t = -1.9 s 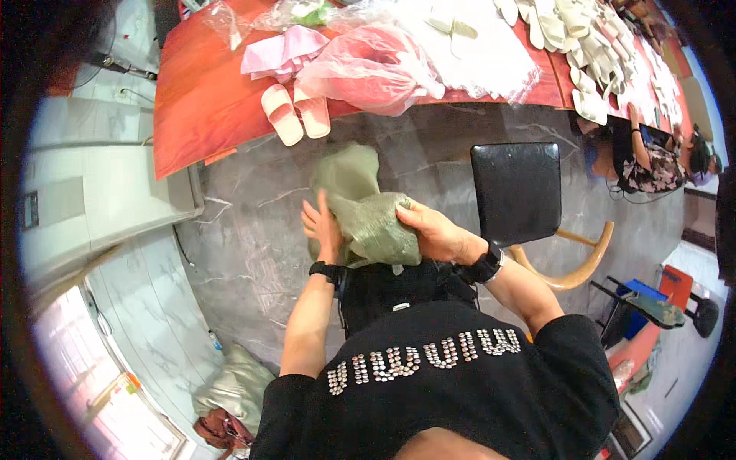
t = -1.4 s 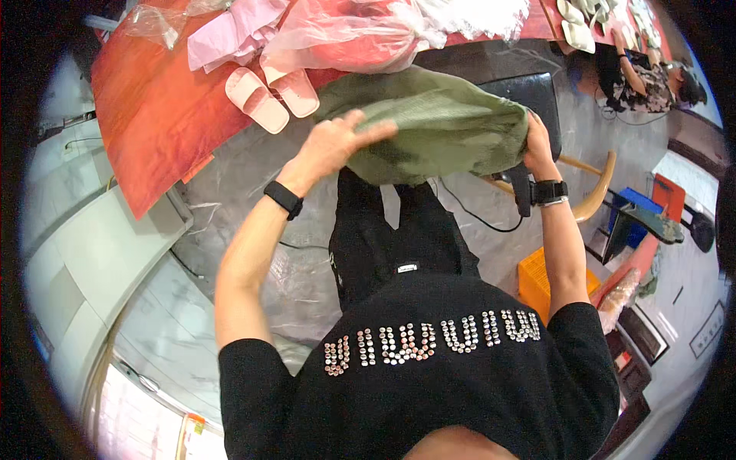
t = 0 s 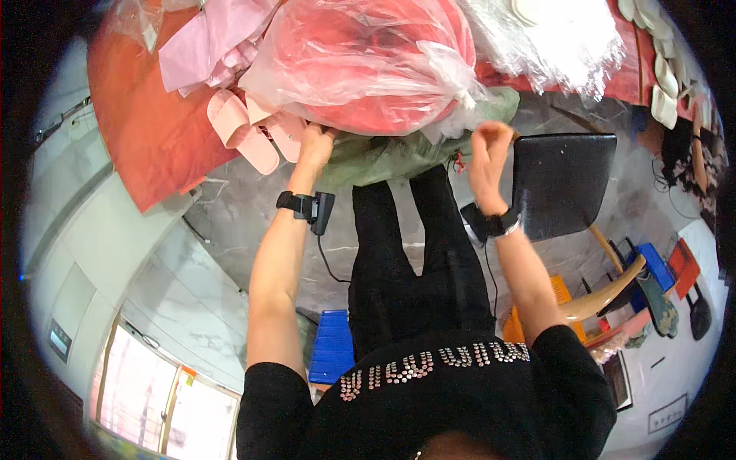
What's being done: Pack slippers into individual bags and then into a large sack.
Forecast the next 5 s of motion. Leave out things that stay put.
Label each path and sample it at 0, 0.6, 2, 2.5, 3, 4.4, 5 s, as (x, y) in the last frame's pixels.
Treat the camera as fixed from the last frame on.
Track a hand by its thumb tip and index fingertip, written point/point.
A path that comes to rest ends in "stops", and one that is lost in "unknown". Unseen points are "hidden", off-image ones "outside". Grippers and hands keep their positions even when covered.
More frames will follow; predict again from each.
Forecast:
green woven sack: (397, 155) (372, 157) (367, 146) (369, 130) (354, 135) (393, 159) (391, 170)
left hand: (337, 127)/(332, 115) (359, 129)/(357, 113) (320, 80)/(326, 76) (304, 73)/(314, 71) (308, 83)/(318, 79) (372, 196)/(372, 162) (317, 197)/(312, 176)
right hand: (470, 132)/(473, 121) (439, 92)/(413, 87) (425, 153)/(428, 139) (493, 91)/(492, 83) (463, 45)/(459, 39) (366, 254)/(370, 254) (420, 252)/(437, 249)

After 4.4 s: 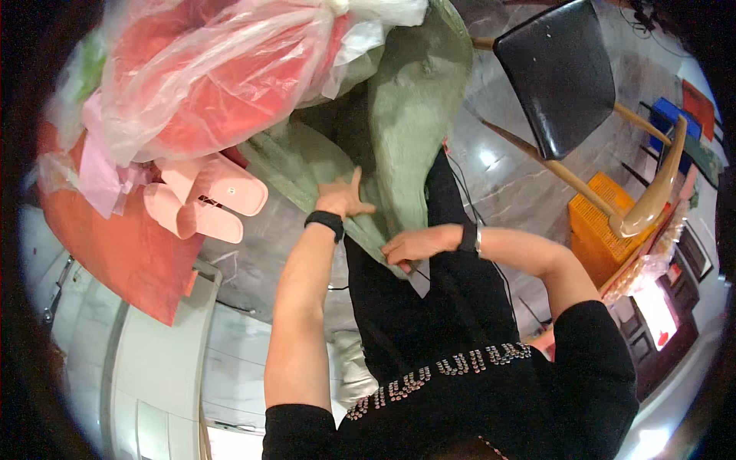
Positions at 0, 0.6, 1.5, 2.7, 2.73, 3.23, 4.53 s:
green woven sack: (374, 144) (372, 158) (338, 164) (338, 99) (348, 100) (374, 60) (385, 129)
knotted clear plastic bag with red contents: (224, 75) (224, 75) (224, 75) (209, 20) (219, 18) (209, 39) (218, 42)
left hand: (370, 197)/(352, 160) (305, 237)/(288, 216) (281, 210)/(275, 173) (254, 104)/(218, 52) (266, 112)/(234, 62) (309, 100)/(280, 65) (269, 213)/(267, 211)
right hand: (397, 267)/(401, 263) (457, 232)/(474, 217) (352, 60)/(347, 53) outside outside (372, 26)/(362, 6) (542, 101)/(531, 65)

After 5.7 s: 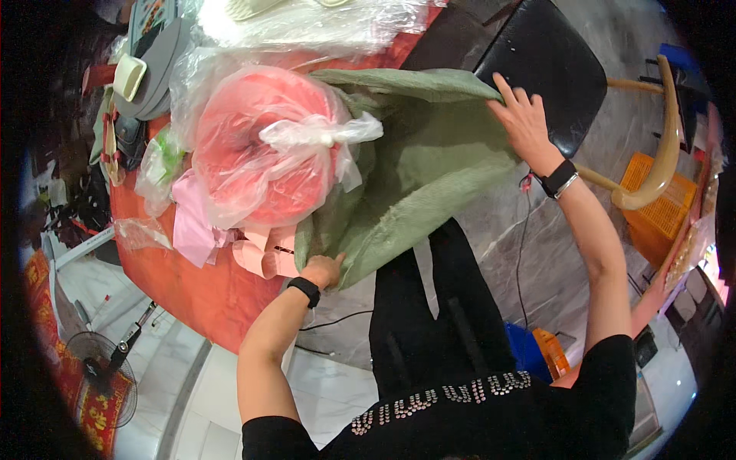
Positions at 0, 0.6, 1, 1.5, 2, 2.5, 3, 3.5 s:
green woven sack: (414, 167) (395, 188) (404, 166) (407, 161) (394, 150) (421, 149) (421, 149) hidden
left hand: (330, 275)/(341, 255) (357, 275)/(333, 237) (348, 239)/(313, 198) (335, 221)/(313, 201) (338, 242)/(347, 228) (379, 216)/(379, 206) (446, 253)/(444, 246) (573, 247)/(572, 239)
right hand: (510, 118)/(492, 98) (446, 266)/(451, 252) (492, 137)/(505, 135) (449, 157)/(457, 125) outside unknown

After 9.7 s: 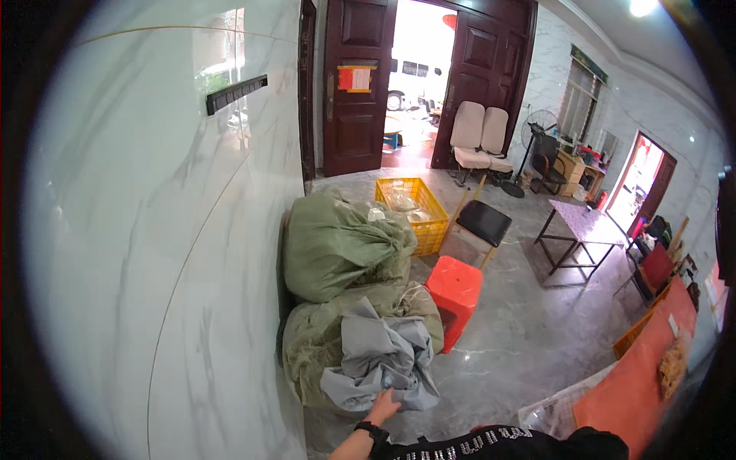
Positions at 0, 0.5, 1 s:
left hand: (399, 403)/(391, 388) (412, 414)/(409, 408) (462, 392)/(460, 366)
right hand: (472, 426)/(466, 424) (478, 429)/(476, 426) (495, 457)/(494, 454)

